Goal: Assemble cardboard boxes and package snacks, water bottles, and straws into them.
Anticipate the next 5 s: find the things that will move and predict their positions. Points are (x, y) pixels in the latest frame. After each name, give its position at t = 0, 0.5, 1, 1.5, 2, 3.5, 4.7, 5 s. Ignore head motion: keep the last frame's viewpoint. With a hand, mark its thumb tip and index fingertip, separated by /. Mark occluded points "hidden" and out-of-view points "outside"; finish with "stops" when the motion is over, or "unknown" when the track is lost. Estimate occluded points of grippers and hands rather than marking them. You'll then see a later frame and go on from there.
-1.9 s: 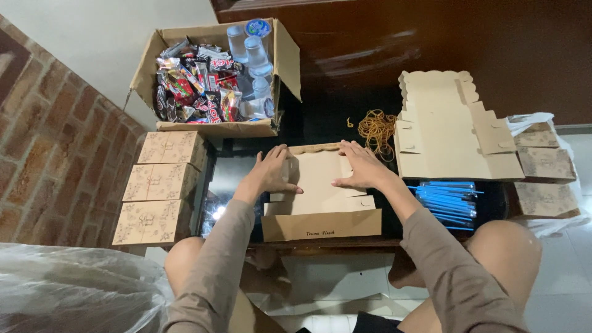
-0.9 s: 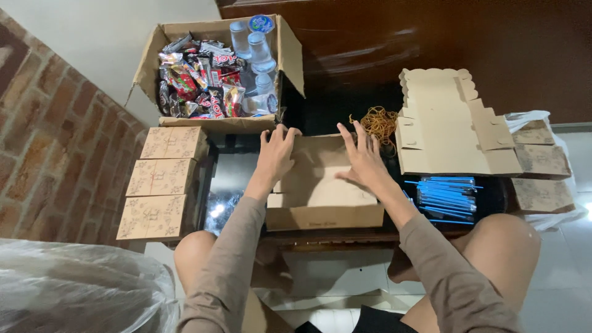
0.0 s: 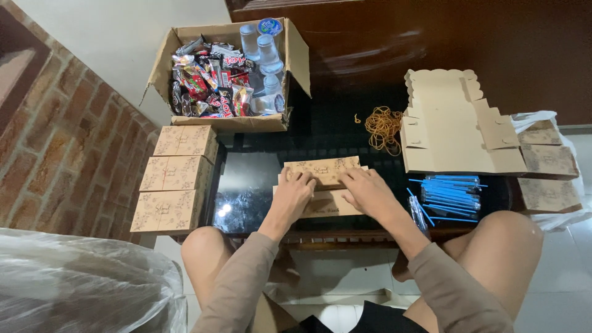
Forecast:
brown cardboard snack box blank: (323, 187) (323, 188) (326, 194) (329, 193) (326, 193) (339, 198) (332, 196) (333, 187)
left hand: (311, 194)/(312, 184) (305, 191)/(313, 185) (313, 213)/(318, 187) (323, 201)/(325, 172) (314, 189)/(299, 166) (302, 168)/(298, 179) (304, 182)/(311, 159) (318, 190)/(319, 169)
right hand: (342, 197)/(339, 179) (337, 193)/(336, 186) (329, 191)/(326, 172) (332, 197)/(321, 170) (333, 186)/(345, 162) (364, 167)/(374, 177) (343, 215)/(339, 193) (335, 200)/(336, 183)

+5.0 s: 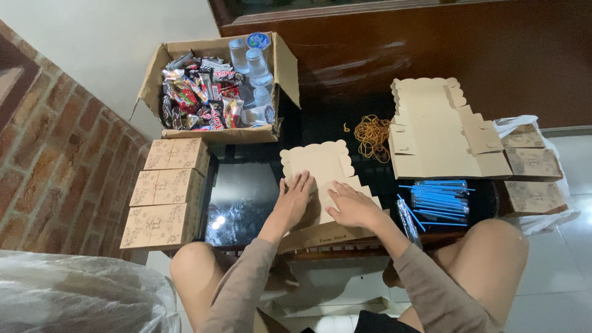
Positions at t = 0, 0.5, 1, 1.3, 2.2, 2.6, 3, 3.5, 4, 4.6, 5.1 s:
brown cardboard snack box blank: (326, 196) (322, 185) (323, 177) (320, 175) (321, 176) (321, 175) (320, 176) (321, 173) (318, 174) (315, 172) (313, 170)
left hand: (311, 200)/(311, 178) (332, 225)/(322, 194) (335, 210)/(320, 183) (335, 208)/(319, 182) (333, 208)/(318, 183) (333, 208)/(318, 183) (333, 208)/(318, 181) (333, 206)/(318, 180) (325, 199)/(317, 180) (330, 211)/(328, 184) (329, 204)/(325, 183)
right hand: (327, 209)/(329, 191) (326, 193)/(328, 171) (347, 187)/(345, 177) (355, 194)/(363, 177) unknown

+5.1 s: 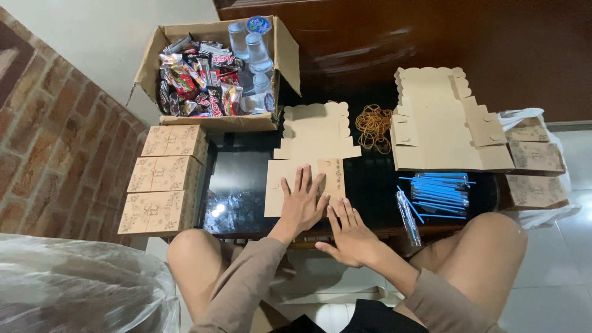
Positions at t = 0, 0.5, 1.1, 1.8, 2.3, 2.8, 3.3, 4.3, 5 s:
brown cardboard snack box blank: (313, 160) (312, 161) (313, 160) (312, 161) (313, 161) (311, 168) (311, 172) stops
left hand: (328, 195)/(324, 173) (327, 196)/(325, 173) (326, 195)/(325, 174) (326, 193)/(325, 173) (326, 194)/(326, 174) (324, 202)/(323, 182) (330, 198)/(324, 186) (329, 201)/(330, 178) (330, 201)/(331, 178)
right hand: (314, 243)/(330, 210) (326, 215)/(332, 194) (329, 186)/(333, 165) (318, 240)/(338, 209) (337, 191)/(339, 171) (336, 194)/(359, 160) (338, 186)/(355, 164) (330, 177)/(338, 160) (331, 170)/(351, 151)

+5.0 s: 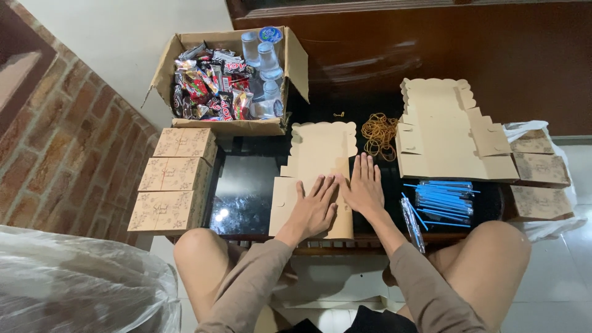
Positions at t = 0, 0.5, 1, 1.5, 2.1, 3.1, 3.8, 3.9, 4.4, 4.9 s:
left hand: (335, 206)/(337, 183) (335, 205)/(337, 183) (336, 206)/(337, 182) (335, 206)/(336, 182) (335, 206)/(336, 182) (336, 207)/(338, 181) (338, 205)/(338, 180) (338, 205)/(338, 181) (316, 190)/(317, 174) (312, 187)/(317, 175)
right hand: (337, 176)/(357, 158) (330, 175)/(343, 156) (322, 148)/(339, 134) (323, 145)/(346, 129) (319, 153)/(334, 132) (315, 160)/(337, 139) (318, 244)/(346, 214) (315, 253)/(343, 222) (295, 289)/(296, 251) (314, 238)/(312, 224)

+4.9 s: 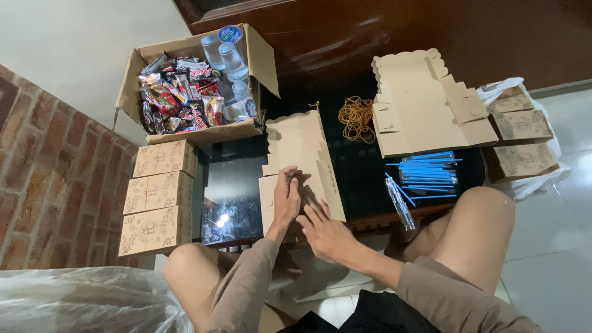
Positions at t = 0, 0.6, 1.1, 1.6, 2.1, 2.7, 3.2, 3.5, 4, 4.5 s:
left hand: (295, 181)/(299, 168) (318, 196)/(315, 180) (315, 193)/(318, 181) (315, 194)/(318, 180) (302, 196)/(292, 175) (301, 224)/(265, 197) (318, 217)/(280, 189) (316, 231)/(274, 207) (325, 236)/(282, 207) (311, 218)/(269, 197)
right hand: (304, 231)/(301, 217) (321, 198)/(315, 177) (318, 190)/(326, 163) (318, 191)/(323, 167) (317, 191)/(326, 165) (320, 188)/(330, 162) unknown

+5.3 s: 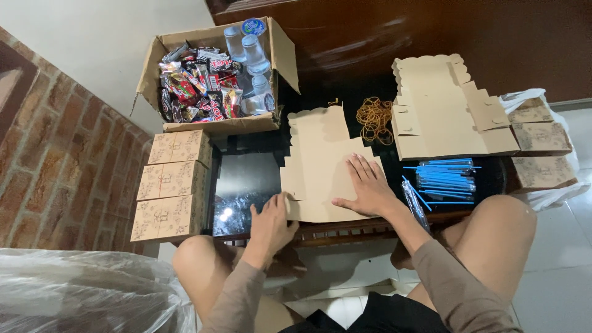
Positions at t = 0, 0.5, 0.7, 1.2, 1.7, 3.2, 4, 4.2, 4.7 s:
brown cardboard snack box blank: (327, 167) (329, 166) (331, 165) (333, 164) (332, 163) (338, 163) stops
left hand: (298, 224)/(287, 197) (309, 218)/(304, 188) (319, 226)/(303, 190) (333, 239)/(305, 191) (338, 241)/(307, 193) (334, 208)/(313, 184) (331, 224)/(312, 198) (337, 254)/(313, 216) (328, 204)/(311, 178)
right hand: (329, 203)/(347, 164) (327, 199)/(345, 162) (328, 199)/(344, 163) (327, 189)/(332, 164) (324, 205)/(315, 184) (322, 199)/(319, 176) (323, 199)/(320, 176) (322, 199)/(319, 174) (324, 205)/(318, 181)

